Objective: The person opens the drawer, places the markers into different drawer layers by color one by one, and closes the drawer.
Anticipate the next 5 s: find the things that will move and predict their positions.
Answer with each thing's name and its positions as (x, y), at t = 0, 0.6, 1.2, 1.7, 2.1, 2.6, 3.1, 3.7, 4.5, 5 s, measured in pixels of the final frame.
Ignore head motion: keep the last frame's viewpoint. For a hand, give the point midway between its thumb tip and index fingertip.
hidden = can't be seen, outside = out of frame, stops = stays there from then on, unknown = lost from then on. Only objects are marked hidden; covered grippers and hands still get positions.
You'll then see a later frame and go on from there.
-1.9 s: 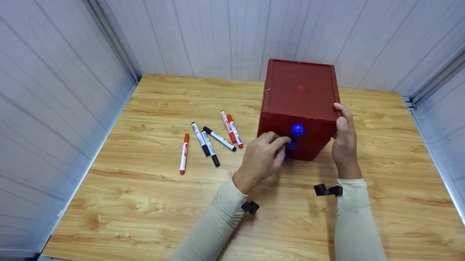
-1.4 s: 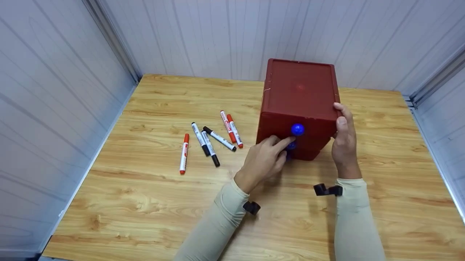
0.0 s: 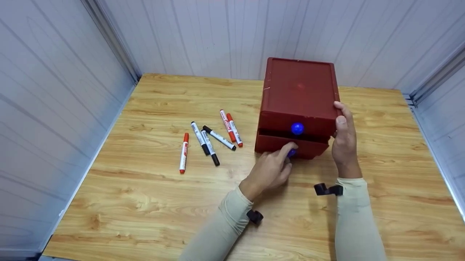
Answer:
red plastic drawer with blue knob: (292, 143) (292, 145) (292, 148) (292, 150) (292, 151) (292, 152) (292, 155) (292, 159) (291, 162) (290, 164)
left hand: (291, 153) (293, 157) (293, 161) (295, 164) (294, 167) (293, 169) (293, 173) (292, 180) (290, 186) (289, 193)

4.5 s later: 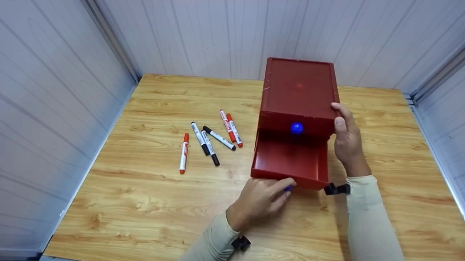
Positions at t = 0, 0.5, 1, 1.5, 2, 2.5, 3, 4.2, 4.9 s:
left hand: (290, 186) (289, 192) (286, 193) (259, 184) (237, 160) (232, 152) (227, 140) (214, 146) (221, 149)

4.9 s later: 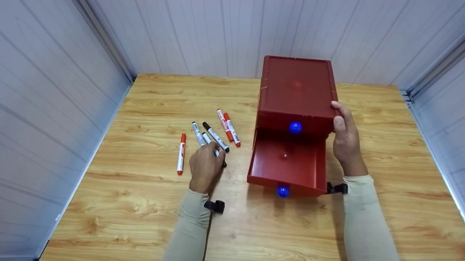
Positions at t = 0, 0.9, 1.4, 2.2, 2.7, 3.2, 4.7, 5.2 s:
white marker with black cap: (214, 149) (216, 148) (217, 142) (219, 140) (221, 136) (225, 133) (238, 138) (257, 146)
left hand: (219, 149) (219, 149) (220, 142) (220, 141) (222, 141) (225, 140) (243, 145) (260, 152)

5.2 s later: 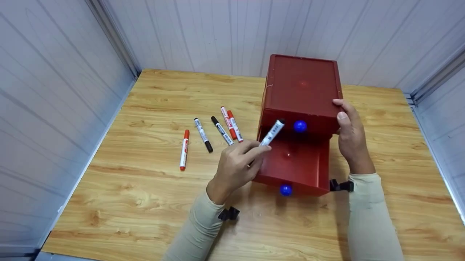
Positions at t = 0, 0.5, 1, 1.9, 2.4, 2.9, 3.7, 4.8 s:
white marker with black cap: (267, 140) (284, 147) (289, 153) (290, 163) (288, 167) (289, 167) hidden hidden
left hand: (264, 149) (278, 157) (284, 163) (283, 168) (284, 165) (283, 165) (283, 160) (255, 143)

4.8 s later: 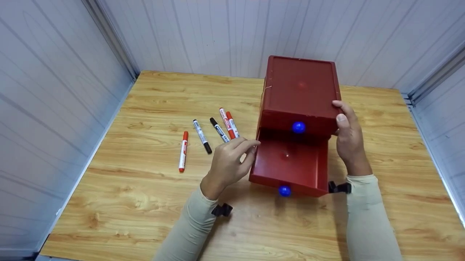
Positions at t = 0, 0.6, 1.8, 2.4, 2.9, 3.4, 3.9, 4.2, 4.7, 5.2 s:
white marker with black cap and black stripe: (222, 133) (222, 133) (222, 133) (222, 133) (222, 134) (221, 140) (226, 139) (225, 140) (227, 143) (228, 146)
left hand: (254, 144) (242, 147) (229, 143) (230, 145) (230, 145) (231, 150) (231, 150) (232, 150) (231, 152) (225, 150)

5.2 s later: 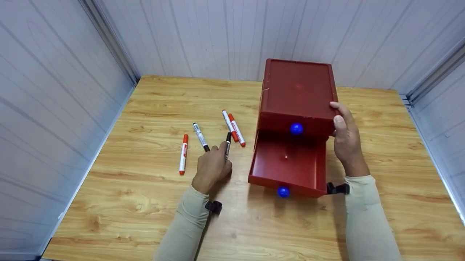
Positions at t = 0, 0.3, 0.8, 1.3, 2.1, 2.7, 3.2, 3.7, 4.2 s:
white marker with black cap and black stripe: (227, 148) (227, 148) (227, 148) (230, 147) (231, 140) (234, 138) (237, 138) (243, 137) (247, 135)
left hand: (224, 152) (227, 152) (227, 155) (228, 154) (231, 151) (235, 149) (237, 150) (243, 149) (246, 147)

